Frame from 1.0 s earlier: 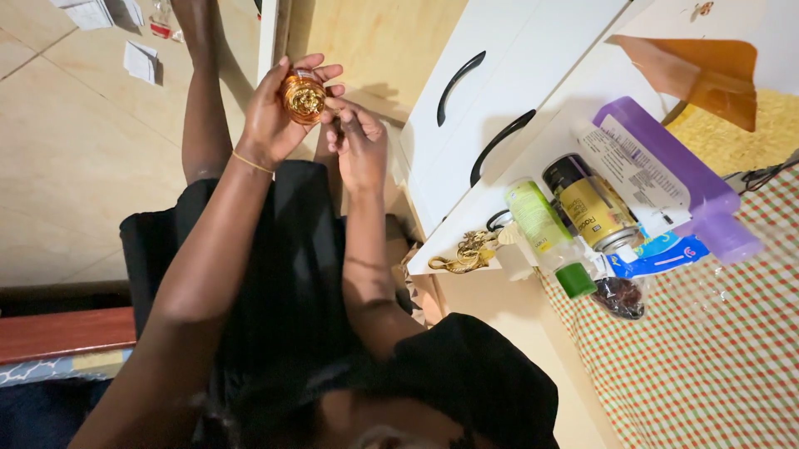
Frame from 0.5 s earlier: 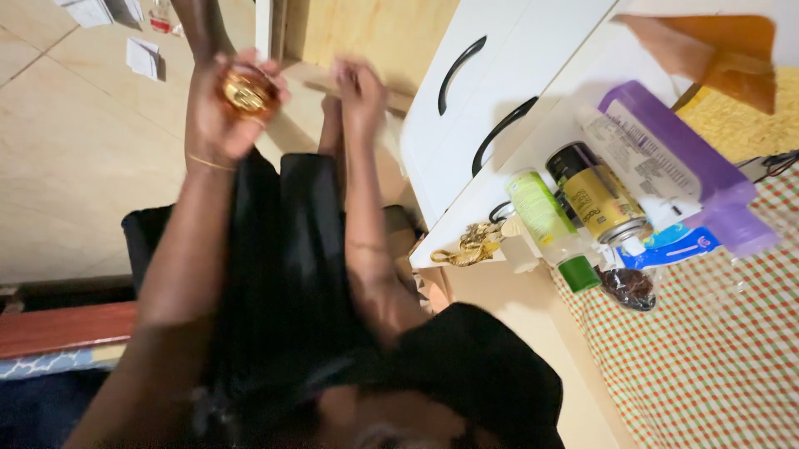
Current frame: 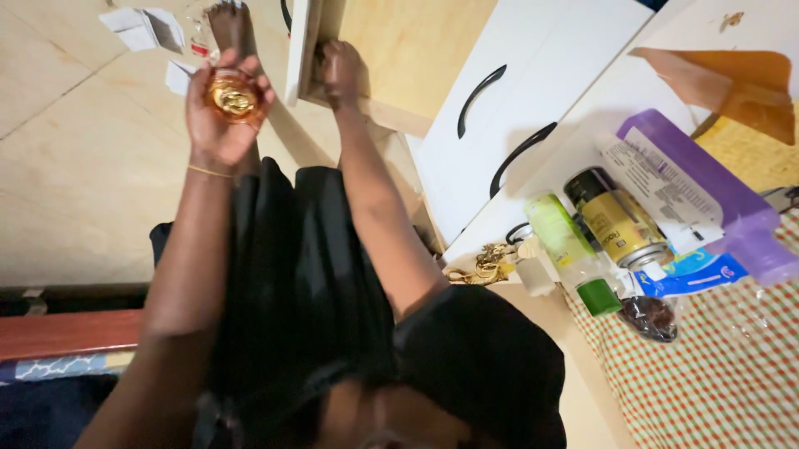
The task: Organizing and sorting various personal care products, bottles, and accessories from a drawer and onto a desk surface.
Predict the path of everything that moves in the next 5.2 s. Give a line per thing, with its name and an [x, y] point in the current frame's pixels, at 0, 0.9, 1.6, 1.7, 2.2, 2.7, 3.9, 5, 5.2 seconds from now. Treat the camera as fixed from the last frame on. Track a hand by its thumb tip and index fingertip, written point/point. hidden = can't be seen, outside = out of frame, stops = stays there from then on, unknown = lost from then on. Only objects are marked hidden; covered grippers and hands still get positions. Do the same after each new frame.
small amber and gold jar: [233, 95] [238, 97] [240, 99] [248, 99] [282, 100] [286, 109] [251, 127] [243, 172] [257, 185]
left hand: [202, 61]/[232, 53] [206, 64]/[237, 54] [210, 65]/[240, 56] [218, 64]/[248, 56] [257, 64]/[290, 61] [265, 73]/[301, 73] [220, 96]/[255, 89] [223, 149]/[251, 142] [242, 153]/[275, 159]
right hand: [333, 58]/[328, 53] [320, 50]/[320, 34] [314, 48]/[317, 46] [332, 74]/[337, 64] [389, 120]/[357, 92] [343, 146]/[321, 119] [336, 89]/[329, 79] [287, 152]/[294, 141] [270, 152]/[274, 141]

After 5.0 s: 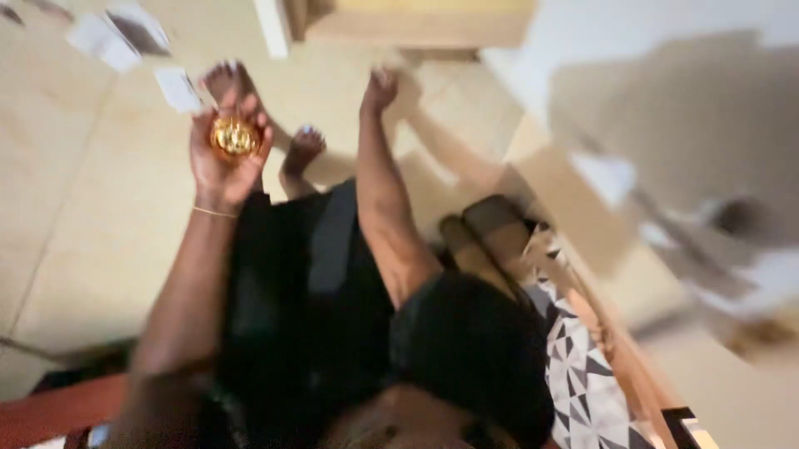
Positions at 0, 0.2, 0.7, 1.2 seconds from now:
small amber and gold jar: [235, 135] [236, 137] [254, 222] [369, 352]
left hand: [205, 108]/[234, 92] [206, 94]/[251, 96] [226, 192]/[261, 183] [359, 335]/[391, 320]
right hand: [308, 123]/[315, 109] [285, 123]/[289, 110] [375, 162]/[377, 148] [516, 361]/[512, 355]

